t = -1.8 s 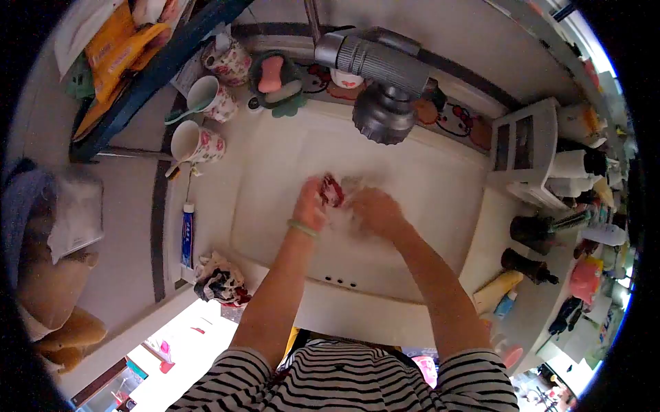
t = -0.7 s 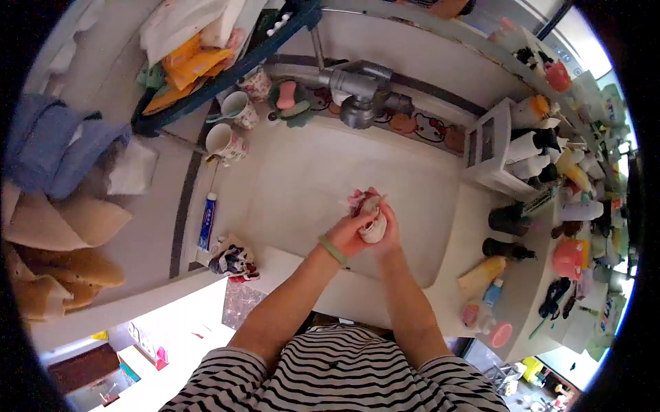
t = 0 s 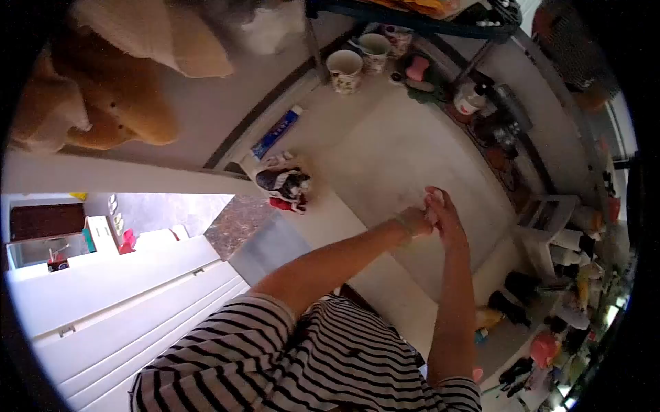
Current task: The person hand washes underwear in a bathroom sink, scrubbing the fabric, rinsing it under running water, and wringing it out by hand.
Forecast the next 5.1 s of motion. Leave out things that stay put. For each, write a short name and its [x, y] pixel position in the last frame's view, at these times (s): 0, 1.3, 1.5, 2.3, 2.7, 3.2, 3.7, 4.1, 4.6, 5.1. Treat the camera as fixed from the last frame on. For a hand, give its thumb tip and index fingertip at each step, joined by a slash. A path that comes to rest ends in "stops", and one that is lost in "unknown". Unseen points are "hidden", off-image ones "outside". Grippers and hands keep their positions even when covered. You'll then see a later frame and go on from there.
red and white underwear: [432, 209] [441, 211] [439, 212] [325, 202] [325, 200] [321, 206] [317, 213] [313, 218] stops
left hand: [423, 213]/[418, 212] [427, 215]/[426, 215] [423, 217]/[422, 218] [312, 200]/[322, 181] [319, 204]/[321, 182] [412, 142]/[416, 135] [418, 153]/[418, 150] [392, 182]/[390, 179] [388, 177]/[392, 172] [386, 165]/[389, 162]
right hand: [423, 181]/[423, 172] [436, 174]/[433, 188] [435, 179]/[431, 192] [420, 174]/[426, 164] [409, 179]/[414, 174] [464, 185]/[463, 181] [431, 165]/[428, 162] [403, 191]/[401, 186] [415, 183]/[415, 175] [422, 166]/[425, 159]

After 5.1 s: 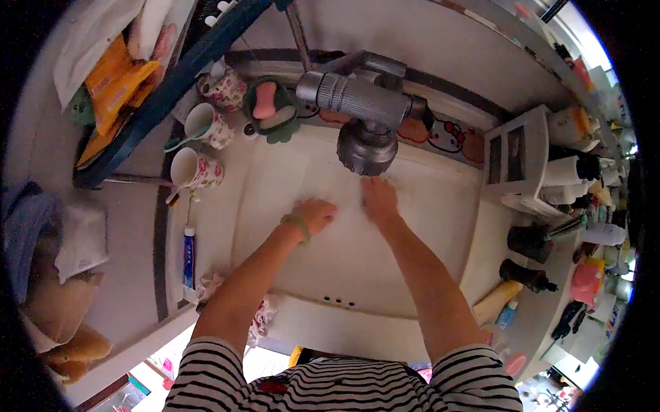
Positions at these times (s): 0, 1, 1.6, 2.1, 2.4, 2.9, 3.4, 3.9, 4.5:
gray faucet handle: [419, 109] [419, 109] [419, 109] [419, 109] [419, 109] [419, 109] [419, 109] [419, 109] [425, 125]
left hand: [320, 202]/[323, 195] [326, 197]/[330, 187] [343, 239]/[346, 229] [349, 246]/[352, 234] [349, 249]/[351, 238] [343, 238]/[345, 228] [339, 240]/[341, 231] [334, 234]/[336, 227] [347, 178]/[354, 173]
right hand: [359, 175]/[358, 166] [361, 177]/[360, 175] [380, 242]/[376, 239] [372, 246]/[367, 241] [374, 250]/[366, 244] [362, 246]/[359, 240] [357, 252]/[356, 247] [357, 253]/[356, 247] [401, 136]/[394, 154]

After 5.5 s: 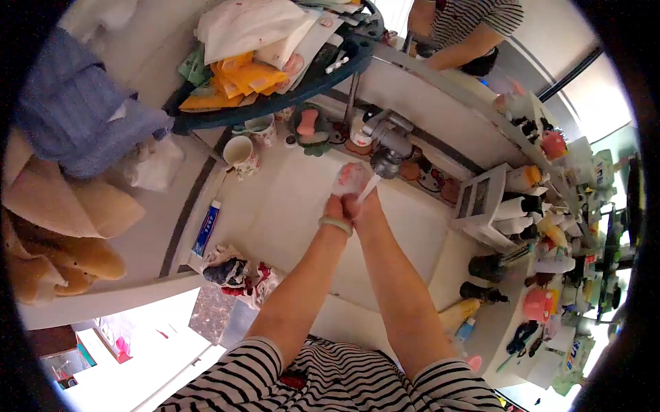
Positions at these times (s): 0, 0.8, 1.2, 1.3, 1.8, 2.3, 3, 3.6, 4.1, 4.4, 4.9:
left hand: [329, 165]/[338, 162] [335, 193]/[343, 190] [336, 175]/[343, 172] [335, 174]/[344, 168] [350, 181]/[362, 179] [345, 183]/[351, 184] [325, 197]/[339, 203] [325, 161]/[336, 164] [323, 229]/[328, 232] [327, 192]/[336, 191] [322, 222]/[327, 224]
right hand: [347, 154]/[342, 152] [351, 187]/[343, 188] [356, 170]/[343, 168] [352, 165]/[344, 170] [352, 182]/[356, 177] [334, 208]/[326, 204] [339, 201]/[325, 209] [353, 155]/[339, 158] [337, 243]/[337, 241] [351, 181]/[343, 180] [331, 228]/[330, 237]

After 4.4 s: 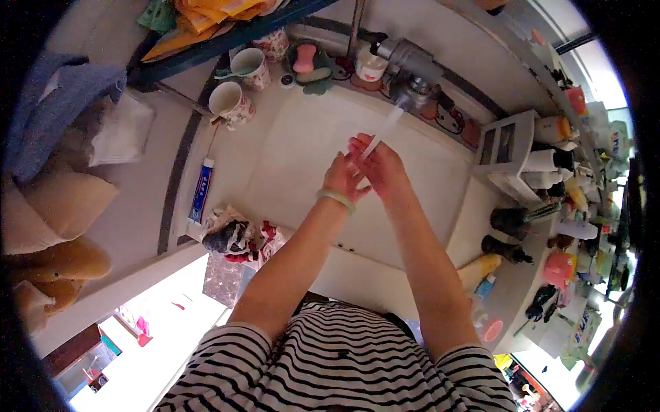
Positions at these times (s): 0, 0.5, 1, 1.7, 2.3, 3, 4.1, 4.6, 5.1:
left hand: [336, 136]/[346, 135] [332, 170]/[337, 172] [367, 148]/[365, 141] [327, 129]/[345, 136] [343, 175]/[354, 178] [347, 132]/[356, 136] [332, 124]/[340, 123] [346, 158]/[345, 150] [325, 140]/[337, 132]
right hand: [363, 123]/[353, 123] [343, 177]/[342, 187] [394, 122]/[382, 118] [346, 134]/[332, 139] [350, 182]/[341, 178] [383, 154]/[374, 147] [360, 134]/[351, 130] [382, 183]/[383, 175] [359, 125]/[345, 123]

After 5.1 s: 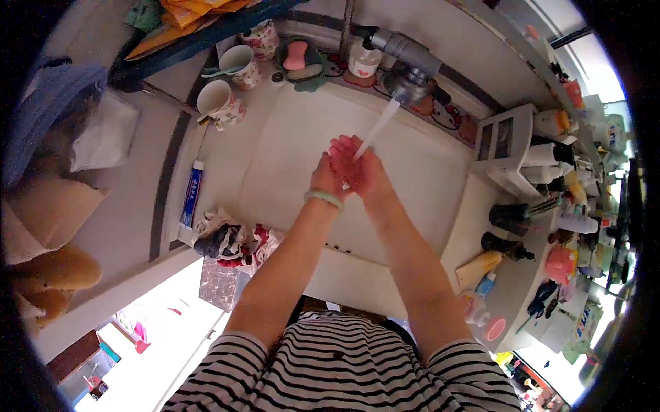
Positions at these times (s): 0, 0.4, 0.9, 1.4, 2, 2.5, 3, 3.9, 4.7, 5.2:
red and white underwear: [264, 244] [264, 244] [264, 244] [264, 244] [264, 244] [257, 251] [368, 177] [381, 155] hidden hidden
bundle of dark, cream and red underwear: [221, 239] [221, 239] [221, 239] [221, 239] [221, 239] [228, 237] [331, 165] [353, 152] [352, 169] [353, 174]
left hand: [319, 139]/[331, 130] [338, 126]/[348, 129] [298, 147]/[298, 150] [266, 152]/[267, 142] [205, 186]/[212, 164] [215, 230]/[197, 201] [269, 174]/[260, 155] [320, 117]/[312, 111] [337, 122]/[327, 119] [338, 165]/[336, 139]
right hand: [354, 122]/[339, 121] [368, 129]/[363, 129] [365, 150]/[364, 138] [362, 157]/[360, 138] [347, 164]/[344, 151] [252, 265]/[250, 221] [354, 177]/[360, 154] [388, 138]/[394, 131] [356, 128]/[362, 122] [355, 165]/[355, 147]

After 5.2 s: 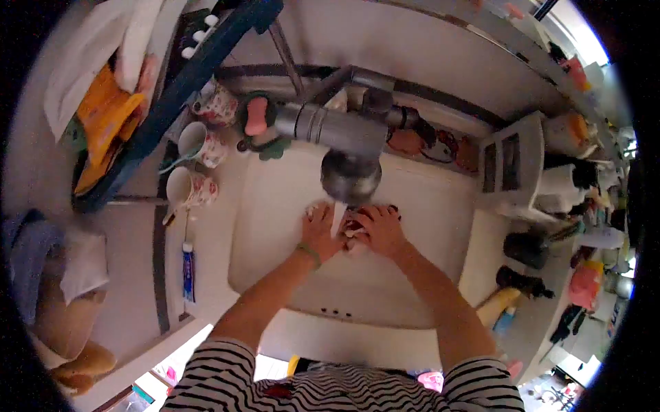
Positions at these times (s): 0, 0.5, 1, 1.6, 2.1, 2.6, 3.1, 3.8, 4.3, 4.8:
bundle of dark, cream and red underwear: [352, 224] [357, 223] [350, 219] [347, 214] [347, 220] [339, 214] [341, 222] [344, 207] [344, 216] [343, 221]
left hand: [334, 218]/[327, 191] [342, 212]/[333, 194] [344, 194]/[338, 178] [335, 199]/[329, 182] [344, 184]/[340, 168] [344, 188]/[339, 174] [333, 203]/[336, 187] [336, 191]/[338, 169] [331, 185]/[330, 173] [336, 191]/[340, 174]
right hand: [351, 217]/[348, 198] [353, 219]/[358, 204] [353, 197]/[357, 191] [349, 190]/[355, 181] [346, 187]/[348, 180] [348, 194]/[351, 181] [347, 194]/[349, 178] [347, 189]/[352, 173] [352, 185]/[354, 179] [344, 192]/[347, 175]

